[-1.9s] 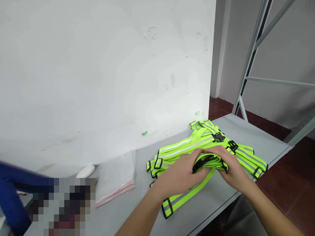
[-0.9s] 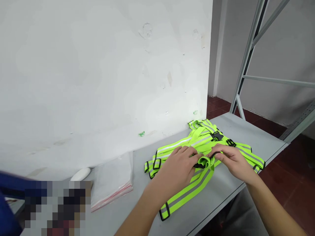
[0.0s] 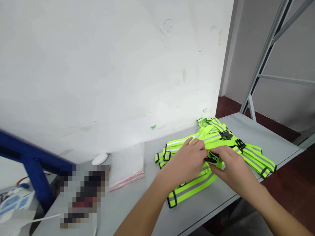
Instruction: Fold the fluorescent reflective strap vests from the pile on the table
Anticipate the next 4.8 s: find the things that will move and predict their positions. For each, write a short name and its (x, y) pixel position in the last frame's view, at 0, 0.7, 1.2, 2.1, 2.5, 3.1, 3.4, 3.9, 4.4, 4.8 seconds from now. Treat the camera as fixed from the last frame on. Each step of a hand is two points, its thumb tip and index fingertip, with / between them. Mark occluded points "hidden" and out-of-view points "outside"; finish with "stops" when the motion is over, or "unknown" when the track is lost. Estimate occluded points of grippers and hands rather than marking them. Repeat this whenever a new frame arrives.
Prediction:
fluorescent reflective strap vest: (210, 163) (217, 153) (218, 158) (213, 158) (213, 144) (211, 138) (206, 142) (188, 151) (194, 143) (187, 146)
left hand: (203, 159)/(207, 161) (220, 152)/(218, 144) (225, 163)/(220, 152) (220, 160)/(221, 151) (208, 158)/(210, 146) (193, 161)/(193, 145) (179, 174)/(181, 170) (153, 181)/(163, 173) (205, 178)/(191, 150) (195, 158)/(174, 134)
right hand: (213, 160)/(210, 154) (225, 156)/(227, 149) (226, 164)/(225, 152) (222, 163)/(221, 150) (225, 141)/(223, 133) (229, 124)/(229, 122) (228, 121)/(228, 118) (203, 131)/(204, 127) (203, 132)/(202, 130) (199, 142)/(195, 141)

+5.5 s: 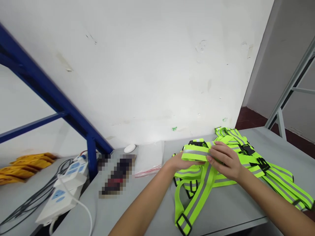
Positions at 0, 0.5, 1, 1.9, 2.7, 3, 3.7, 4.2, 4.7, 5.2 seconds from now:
fluorescent reflective strap vest: (202, 161) (194, 156) (190, 159) (192, 155) (193, 147) (193, 146) (196, 146) (197, 146) (193, 151) (194, 151)
left hand: (205, 165)/(208, 160) (195, 163)/(202, 152) (179, 148)/(178, 129) (191, 129)/(194, 129) (194, 132)/(193, 127) (192, 137)/(194, 131) (188, 136)/(198, 134) (191, 134)/(194, 131) (189, 140)/(192, 135) (192, 143)/(193, 144)
right hand: (211, 157)/(206, 164) (200, 137)/(202, 132) (193, 139)/(195, 135) (194, 129)/(194, 130) (196, 131)/(197, 129) (194, 138)/(198, 122) (202, 128)/(200, 124) (208, 126)/(200, 128) (196, 142)/(197, 133) (195, 139)/(200, 129)

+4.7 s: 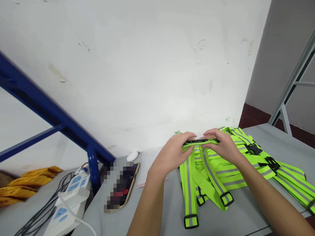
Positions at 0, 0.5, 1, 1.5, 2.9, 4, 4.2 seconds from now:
fluorescent reflective strap vest: (201, 156) (203, 156) (202, 159) (206, 148) (202, 190) (198, 169) (197, 169)
left hand: (196, 145)/(198, 139) (200, 148)/(200, 149) (205, 150)/(195, 139) (199, 144)/(200, 142) (202, 185)/(209, 190) (201, 179)/(200, 171) (199, 176)/(194, 168)
right hand: (203, 146)/(204, 136) (203, 143)/(206, 132) (203, 147)/(208, 143) (210, 132)/(216, 129) (210, 209)/(213, 202) (207, 156)/(210, 161) (209, 159)/(214, 165)

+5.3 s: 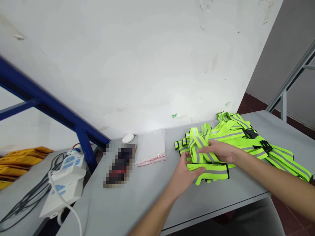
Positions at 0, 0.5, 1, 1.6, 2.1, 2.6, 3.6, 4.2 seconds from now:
fluorescent reflective strap vest: (203, 156) (197, 144) (196, 140) (198, 143) (202, 143) (202, 139) (210, 139) (208, 143)
left hand: (205, 166)/(194, 156) (202, 152)/(196, 143) (191, 135)/(183, 129) (193, 144)/(187, 132) (194, 139)/(186, 119) (202, 146)/(194, 136) (202, 147)/(207, 149) (201, 147)/(192, 133)
right hand: (198, 151)/(198, 152) (198, 153)/(189, 150) unknown

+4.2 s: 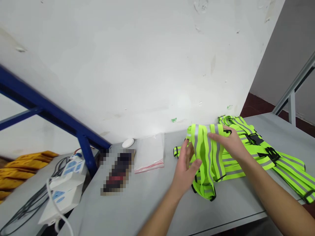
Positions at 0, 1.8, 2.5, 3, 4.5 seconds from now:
fluorescent reflective strap vest: (207, 151) (184, 175) (185, 166) (182, 168) (204, 141)
left hand: (199, 156)/(190, 140) (190, 161)/(184, 144) (184, 149)/(188, 147) (172, 145)/(177, 142) (198, 161)/(192, 141)
right hand: (210, 135)/(213, 128) (188, 190)/(182, 179) (200, 178)/(187, 176) (197, 182)/(183, 182) (216, 131)/(217, 127)

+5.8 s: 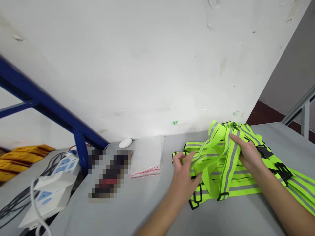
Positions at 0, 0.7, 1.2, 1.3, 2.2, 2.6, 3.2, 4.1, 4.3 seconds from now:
fluorescent reflective strap vest: (219, 151) (217, 155) (222, 151) (222, 150) (227, 150) (232, 135) (215, 151) (222, 149) (223, 145)
left hand: (198, 171)/(195, 154) (198, 141)/(196, 149) (209, 153)/(207, 147) (223, 163)/(217, 154) (217, 155)/(219, 136) (202, 174)/(213, 158) (185, 174)/(190, 161) (221, 153)/(213, 137) (210, 163)/(198, 144)
right hand: (230, 134)/(228, 135) (227, 141)/(231, 135) (237, 135)/(236, 130) (239, 134)/(237, 130) (242, 127)/(238, 122) (256, 96)/(251, 95) (231, 122)/(230, 119) (233, 129)/(236, 124) (241, 124)/(236, 123)

